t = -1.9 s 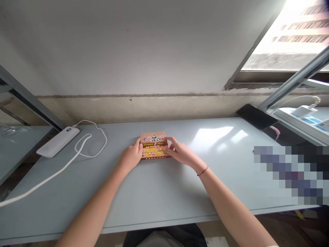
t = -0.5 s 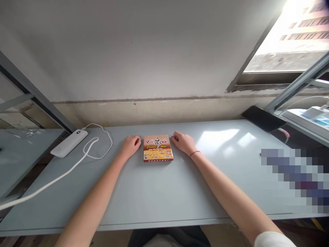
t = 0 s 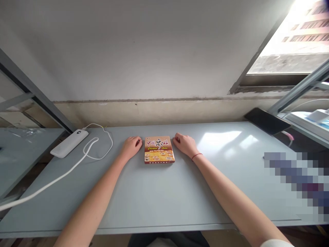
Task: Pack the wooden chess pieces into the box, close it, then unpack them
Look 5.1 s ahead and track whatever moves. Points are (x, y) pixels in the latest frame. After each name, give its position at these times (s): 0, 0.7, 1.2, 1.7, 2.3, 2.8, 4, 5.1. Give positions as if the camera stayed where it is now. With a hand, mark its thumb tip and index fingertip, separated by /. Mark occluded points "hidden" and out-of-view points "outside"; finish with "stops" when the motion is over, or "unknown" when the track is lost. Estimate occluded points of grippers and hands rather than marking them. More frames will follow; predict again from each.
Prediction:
printed chess box lid: (159, 149) (159, 149) (159, 148) (143, 139) (114, 153) (124, 155) stops
chess box tray: hidden hidden (161, 161) (162, 152) (161, 151) (159, 152) (157, 155) (158, 155)
left hand: (140, 141)/(141, 143) (140, 141)/(141, 143) (159, 159)/(159, 151) (148, 149)/(139, 132) (139, 147)/(140, 143) (144, 151)/(147, 150) (147, 144)/(143, 146) (161, 146)/(159, 144)
right hand: (175, 139)/(176, 142) (175, 139)/(174, 140) (172, 142)/(172, 152) (170, 144)/(166, 139) (174, 146)/(170, 144) (172, 149)/(167, 148) (169, 149)/(165, 148) (168, 148)/(164, 143)

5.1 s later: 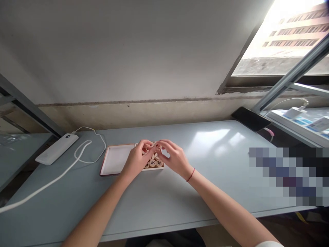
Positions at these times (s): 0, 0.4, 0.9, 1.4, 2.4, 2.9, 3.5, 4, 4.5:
round wooden chess piece: (157, 146) (171, 142) (169, 143) (168, 140) stops
round wooden chess piece: hidden hidden hidden (152, 146) (170, 139) (170, 138) (169, 137) stops
left hand: (153, 147)/(151, 146) (141, 148)/(138, 148) (138, 146)/(139, 148) (151, 145)/(149, 146) (136, 146)/(139, 145) (136, 145)/(139, 144) (136, 143)/(136, 139) (144, 145)/(144, 148) (146, 145)/(146, 145)
right hand: (160, 150)/(156, 145) (170, 142)/(169, 141) (168, 144)/(166, 141) (154, 154)/(150, 148) (171, 141)/(170, 140) (171, 142)/(170, 141) (170, 141)/(169, 137) (164, 145)/(162, 142) (169, 139)/(168, 133)

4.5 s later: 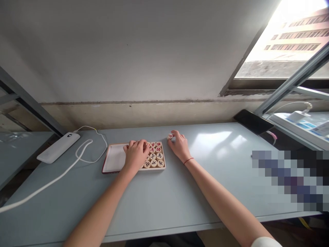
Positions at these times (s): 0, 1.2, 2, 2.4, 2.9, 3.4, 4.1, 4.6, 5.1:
round wooden chess piece: hidden (157, 144) (175, 138) stops
round wooden chess piece: hidden hidden hidden hidden hidden hidden (158, 143) (181, 138) (180, 138)
round wooden chess piece: hidden hidden hidden hidden hidden hidden hidden (149, 141) (157, 146)
left hand: (147, 146)/(147, 145) (158, 149)/(156, 145) (137, 145)/(138, 139) (138, 145)/(139, 140) (140, 143)/(141, 141) (151, 145)/(148, 148) (159, 145)/(158, 145) (150, 145)/(150, 139) (158, 153)/(159, 146)
right hand: (170, 140)/(170, 134) (159, 154)/(154, 148) (177, 141)/(175, 138) (176, 140)/(176, 138) (166, 144)/(165, 143) (162, 148)/(161, 147) (160, 148)/(158, 144) (183, 138)/(182, 139) (158, 151)/(157, 147)

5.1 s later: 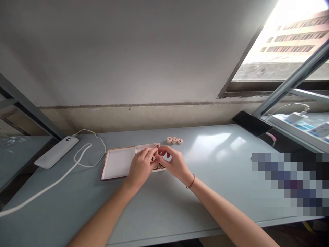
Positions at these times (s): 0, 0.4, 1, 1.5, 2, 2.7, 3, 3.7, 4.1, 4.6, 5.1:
round wooden chess piece: (157, 150) (181, 139) stops
round wooden chess piece: hidden hidden hidden hidden hidden (162, 148) (174, 143) (186, 142) stops
round wooden chess piece: hidden hidden hidden hidden hidden hidden (160, 147) (162, 150) (176, 141) (187, 138) (186, 139)
left hand: (158, 157)/(159, 150) (154, 155)/(157, 150) (149, 153)/(152, 149) (138, 150)/(140, 150) (156, 147)/(153, 151) (161, 149)/(159, 150) (160, 149)/(158, 149) (162, 154)/(162, 147) (164, 155)/(164, 146) (159, 153)/(162, 147) (158, 152)/(161, 147)
right hand: (157, 155)/(156, 151) (182, 139)/(182, 137) (181, 143)/(180, 139) (172, 146)/(168, 145) (161, 153)/(160, 147) (162, 154)/(161, 146) (175, 144)/(174, 139) (173, 146)/(171, 145) (177, 143)/(176, 137) (187, 141)/(184, 138) (186, 142)/(184, 138)

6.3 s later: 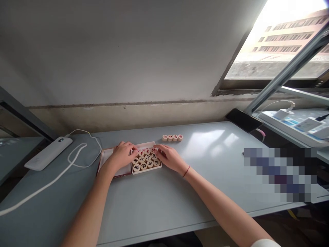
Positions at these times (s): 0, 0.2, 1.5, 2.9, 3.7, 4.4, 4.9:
round wooden chess piece: hidden hidden hidden hidden hidden (157, 148) (166, 141)
left hand: (136, 150)/(137, 153) (141, 145)/(141, 146) (135, 154)/(137, 154) (143, 153)/(145, 148) (141, 153)/(140, 152) (141, 152)/(141, 152) (145, 152)/(145, 149)
right hand: (157, 151)/(153, 148) (156, 152)/(153, 145) (168, 145)/(167, 145) (166, 145)/(166, 143) (163, 146)/(160, 142) (157, 151)/(154, 147) (166, 144)/(165, 140)

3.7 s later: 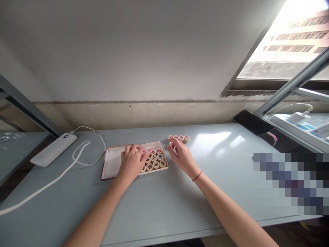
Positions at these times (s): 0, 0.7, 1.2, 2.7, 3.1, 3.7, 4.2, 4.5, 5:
round wooden chess piece: hidden (163, 148) (174, 141) hidden (178, 146) stops
round wooden chess piece: hidden hidden hidden (168, 145) (179, 143) stops
round wooden chess piece: hidden hidden hidden hidden hidden hidden hidden (161, 147) (186, 145)
left hand: (147, 153)/(145, 152) (147, 151)/(147, 151) (151, 152)/(151, 149) (158, 147)/(159, 144) (144, 148)/(146, 147) (152, 150)/(151, 153) (153, 151)/(154, 150) (159, 150)/(159, 151) (154, 152)/(153, 152)
right hand: (170, 146)/(167, 142) (164, 152)/(160, 147) (173, 145)/(173, 141) (169, 147)/(166, 144) (180, 148)/(178, 144) (172, 147)/(170, 144) (167, 151)/(165, 148) (163, 156)/(160, 150) (185, 145)/(188, 149)

